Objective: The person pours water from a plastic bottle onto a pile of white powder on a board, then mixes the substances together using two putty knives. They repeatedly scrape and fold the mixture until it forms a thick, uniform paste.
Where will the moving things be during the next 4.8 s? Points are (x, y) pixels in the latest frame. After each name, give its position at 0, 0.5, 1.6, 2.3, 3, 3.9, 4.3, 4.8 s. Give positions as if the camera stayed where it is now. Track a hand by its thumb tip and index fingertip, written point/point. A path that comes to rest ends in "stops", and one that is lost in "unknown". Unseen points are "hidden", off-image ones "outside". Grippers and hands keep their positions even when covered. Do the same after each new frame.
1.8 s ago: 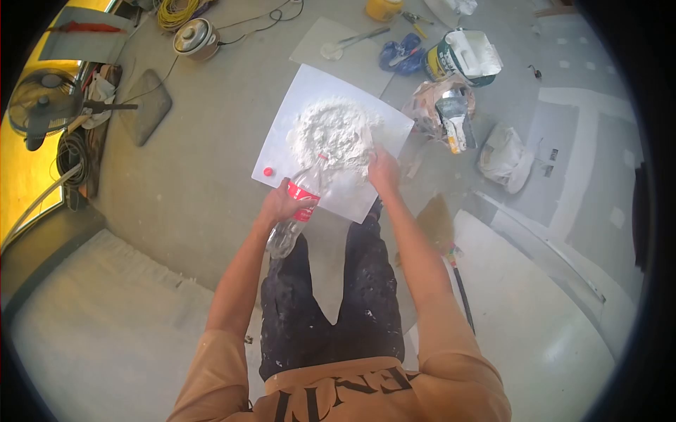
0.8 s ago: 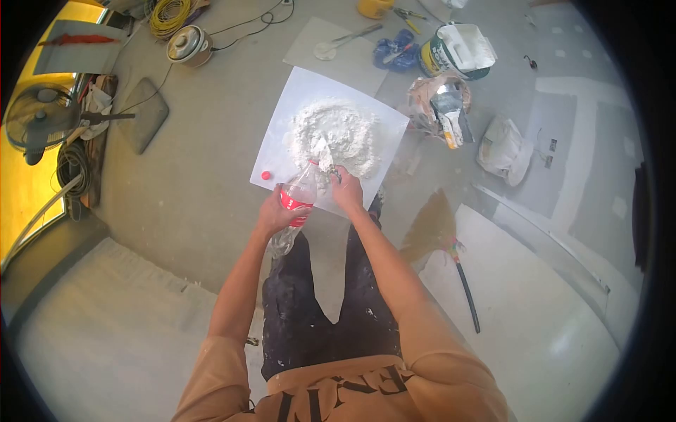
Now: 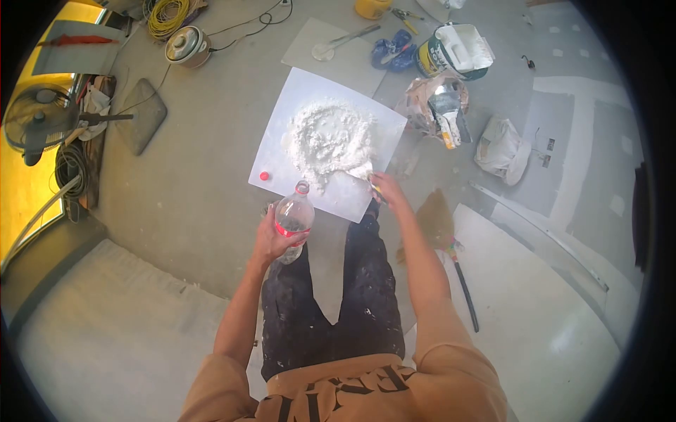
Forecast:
putty knife with yellow and black handle: (369, 178) (400, 173) (359, 134) (332, 163) (355, 168) (333, 152) (349, 136) (348, 141)
right hand: (370, 175)/(365, 175) (404, 174)/(401, 174) (361, 137)/(365, 129) (337, 169)/(338, 160) (359, 174)/(361, 164) (334, 159)/(338, 151) (349, 143)/(353, 136) (348, 149)/(353, 141)

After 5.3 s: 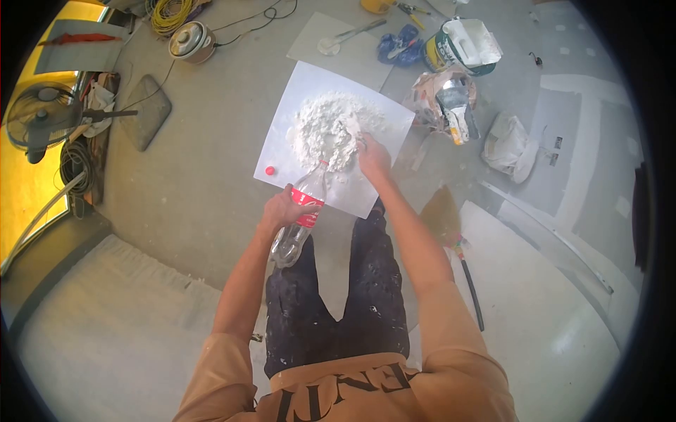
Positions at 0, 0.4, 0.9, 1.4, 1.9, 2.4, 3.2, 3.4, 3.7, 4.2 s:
clear plastic bottle with red label: (301, 213) (301, 208) (290, 206) (267, 216) (257, 226) (265, 229) (307, 205) (306, 204) (304, 201) (300, 210)
putty knife with yellow and black handle: (358, 136) (367, 155) (365, 155) (359, 165) (319, 173) (323, 190) (370, 152) (353, 137) (360, 156) (359, 163)
left hand: (319, 208)/(288, 188) (316, 209)/(289, 187) (306, 220)/(279, 187) (288, 231)/(254, 199) (277, 239)/(243, 211) (286, 240)/(253, 212) (316, 213)/(289, 182) (319, 208)/(288, 176) (319, 206)/(288, 177) (318, 208)/(286, 183)
right hand: (359, 141)/(363, 134) (367, 161)/(372, 154) (363, 162)/(369, 154) (361, 173)/(364, 165) (318, 182)/(321, 172) (331, 197)/(332, 187) (370, 159)/(376, 151) (354, 142)/(358, 135) (367, 155)/(371, 150) (361, 167)/(364, 159)

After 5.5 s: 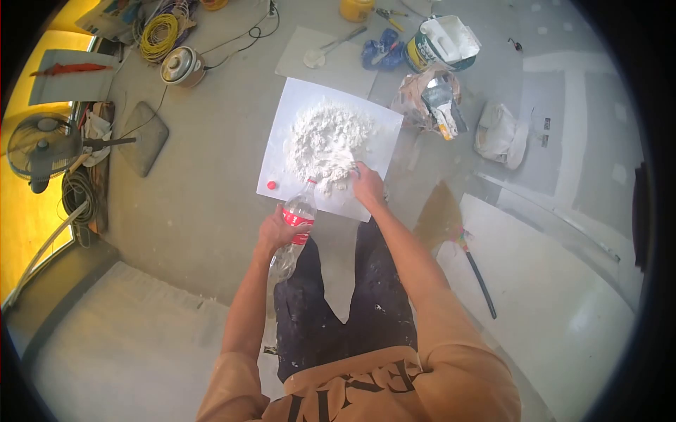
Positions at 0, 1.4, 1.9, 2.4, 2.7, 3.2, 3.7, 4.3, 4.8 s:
clear plastic bottle with red label: (296, 227) (301, 222) (301, 224) (305, 215) (309, 209) (303, 201) (290, 223) (272, 230) (271, 232)
putty knife with yellow and black handle: (350, 165) (360, 185) (338, 168) (377, 174) (348, 155) (335, 152) (323, 98) (327, 124) (315, 113)
left hand: (309, 225)/(279, 204) (318, 222)/(284, 195) (315, 226)/(284, 200) (321, 215)/(288, 189) (325, 210)/(292, 188) (320, 212)/(290, 183) (309, 232)/(273, 205) (288, 244)/(257, 215) (286, 245)/(254, 215)
right hand: (352, 170)/(356, 163) (364, 189)/(365, 183) (340, 169)/(338, 167) (380, 173)/(377, 173) (352, 161)/(353, 156) (347, 162)/(346, 153) (337, 109)/(335, 103) (328, 135)/(329, 132) (323, 115)/(327, 118)

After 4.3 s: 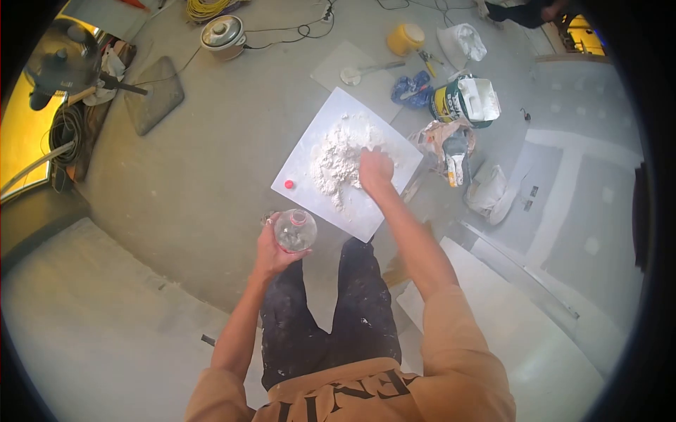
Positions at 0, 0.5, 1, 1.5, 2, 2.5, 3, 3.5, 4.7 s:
clear plastic bottle with red label: (295, 230) (294, 231) (302, 234) (298, 234) (308, 232) (314, 226) (326, 226) (324, 231) (328, 234)
putty knife with yellow and black handle: (369, 145) (355, 129) (364, 145) (336, 153) (379, 171) (379, 174) (377, 171) (374, 171) (367, 187)
left hand: (309, 248)/(281, 211) (308, 248)/(279, 210) (315, 251)/(287, 214) (312, 252)/(283, 216) (322, 250)/(292, 214) (328, 241)/(303, 205) (339, 232)/(315, 200) (341, 230)/(313, 209) (344, 236)/(316, 211)
right hand: (367, 154)/(367, 151) (363, 134)/(365, 138) (371, 154)/(369, 149) (340, 167)/(339, 162) (392, 184)/(383, 171) (386, 188)/(380, 175) (382, 188)/(377, 174) (380, 185)/(373, 173) (373, 198)/(364, 186)

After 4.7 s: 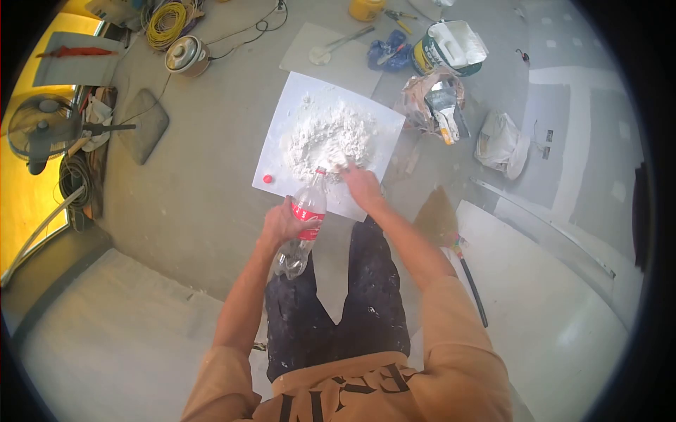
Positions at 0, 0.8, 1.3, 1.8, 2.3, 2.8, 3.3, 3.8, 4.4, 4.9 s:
clear plastic bottle with red label: (303, 222) (300, 219) (303, 212) (301, 215) (295, 219) (298, 219) (298, 218) (298, 222) (299, 222) (302, 201)
putty knife with yellow and black handle: (341, 165) (334, 150) (379, 126) (343, 110) (337, 162) (351, 149) (340, 141) (338, 146) (345, 147) (355, 169)
left hand: (318, 221)/(290, 200) (316, 218)/(284, 197) (316, 214)/(287, 189) (312, 219)/(284, 195) (308, 219)/(282, 194) (313, 214)/(285, 195) (314, 216)/(283, 195) (314, 219)/(283, 197) (316, 220)/(286, 200) (316, 218)/(289, 180)
right hand: (350, 175)/(338, 164) (339, 158)/(330, 145) (381, 133)/(382, 124) (346, 109)/(347, 109) (356, 167)/(345, 152) (357, 164)/(347, 151) (351, 158)/(340, 144) (346, 162)/(337, 149) (354, 162)/(347, 149) (361, 178)/(360, 164)

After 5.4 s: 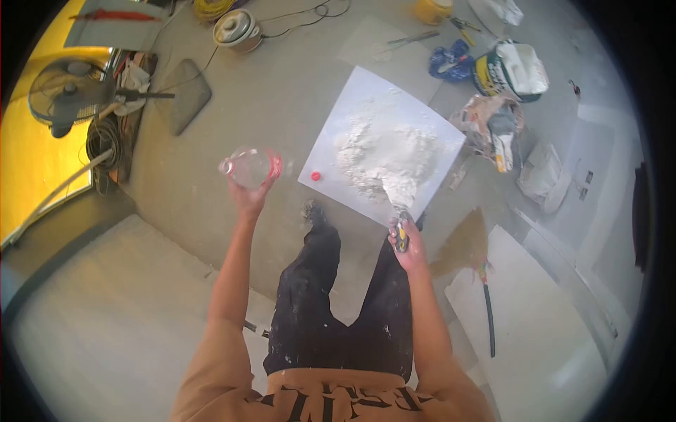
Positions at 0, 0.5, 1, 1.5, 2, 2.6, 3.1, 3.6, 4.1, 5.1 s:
clear plastic bottle with red label: (254, 167) (288, 142) (299, 149) stops
putty knife with yellow and black handle: (400, 209) (389, 205) (392, 210) (392, 205) (415, 221) (406, 204) (372, 198) (354, 214) (380, 190) (384, 190)
red bottle cap: (316, 176) (316, 176) (316, 176) (316, 176) (308, 172) (282, 155) (289, 152) stops
left hand: (276, 177)/(243, 156) (303, 142)/(279, 136) (298, 175)/(275, 162) (318, 197)/(306, 179) (316, 180)/(316, 169) (285, 157)/(280, 148) (292, 153)/(288, 145) (292, 155)/(289, 147) (291, 155)/(293, 147) (292, 146)/(286, 139)
right hand: (406, 220)/(401, 211) (387, 217)/(389, 208) (392, 220)/(393, 210) (392, 206)/(391, 200) (413, 225)/(412, 221) (408, 209)/(409, 204) (369, 196)/(368, 195) (349, 219)/(350, 218) (382, 188)/(380, 188) (391, 188)/(384, 186)

